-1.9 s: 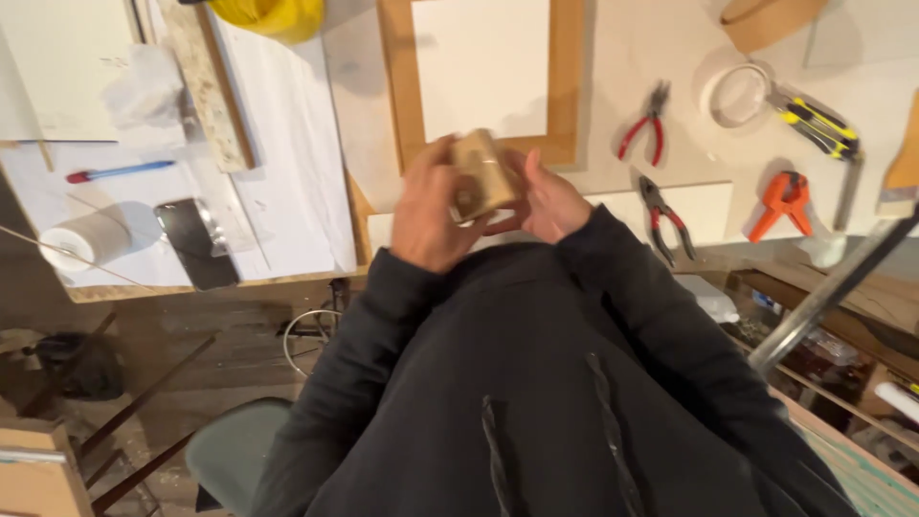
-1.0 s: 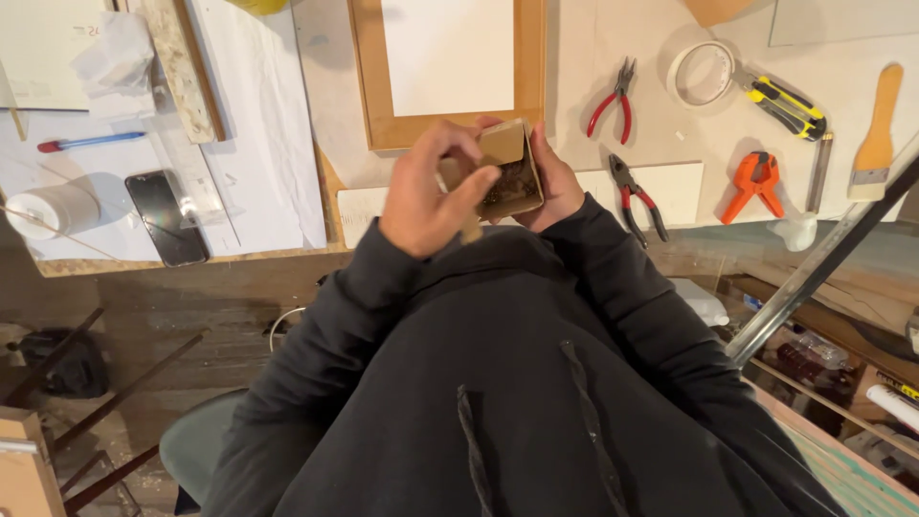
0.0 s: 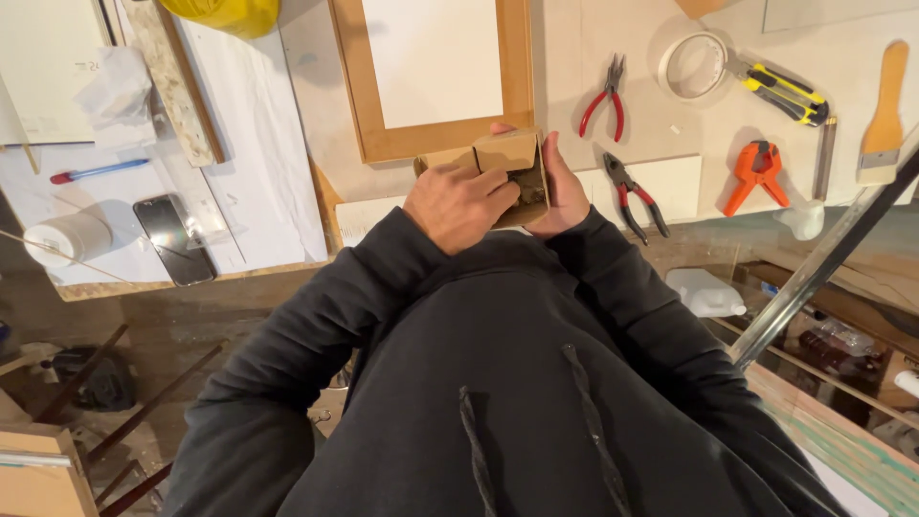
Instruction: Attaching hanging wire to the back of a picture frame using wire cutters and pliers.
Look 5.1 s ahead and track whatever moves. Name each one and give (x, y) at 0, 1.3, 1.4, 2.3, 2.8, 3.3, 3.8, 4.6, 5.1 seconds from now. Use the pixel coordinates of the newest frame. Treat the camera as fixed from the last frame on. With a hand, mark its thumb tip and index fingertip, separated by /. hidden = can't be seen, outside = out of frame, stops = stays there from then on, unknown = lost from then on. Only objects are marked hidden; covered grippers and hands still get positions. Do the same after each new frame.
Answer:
small cardboard box: (508, 175) (537, 181) (539, 173) (463, 195) (425, 171) (474, 195) (479, 223) (492, 200) hidden
left hand: (502, 205)/(500, 199) (400, 100)/(406, 89) (401, 116)/(408, 104) (442, 212)/(441, 156) (394, 161)/(415, 149) (459, 181)/(474, 179) (462, 266)/(482, 186) (487, 248)/(484, 165) outside
right hand: (558, 129)/(495, 127) (587, 136)/(526, 132) (590, 139)/(529, 134) (488, 86)/(496, 63) (464, 91)/(467, 93) (531, 99)/(489, 93) (509, 249)/(495, 199) (518, 231)/(515, 191) (594, 147)/(608, 118)

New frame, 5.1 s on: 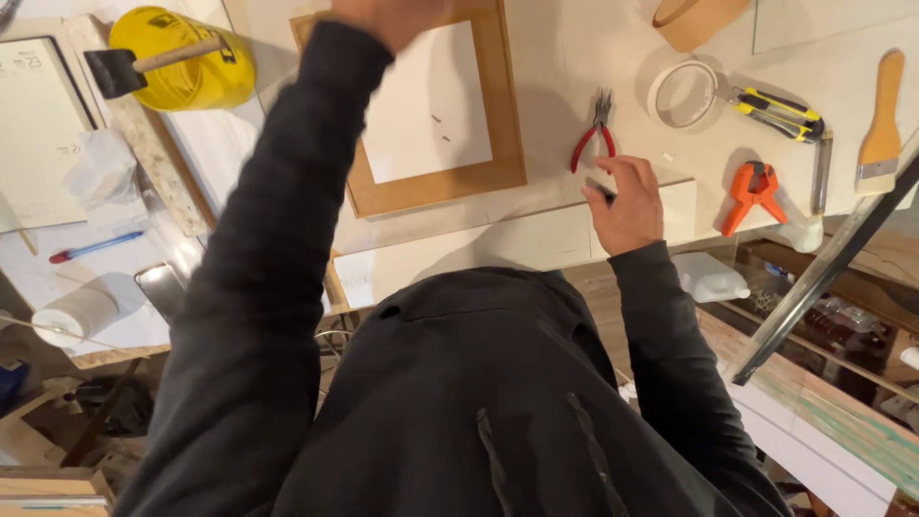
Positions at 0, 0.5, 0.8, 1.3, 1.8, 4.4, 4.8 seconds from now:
wooden picture frame: (416, 101) (416, 101) (416, 101) (416, 101) (416, 101) outside (442, 96)
right hand: (588, 191)/(600, 163) (512, 166)/(518, 139) (466, 147)/(469, 132) (478, 128)/(487, 127) (586, 117)/(591, 116) outside (542, 191)/(550, 146)

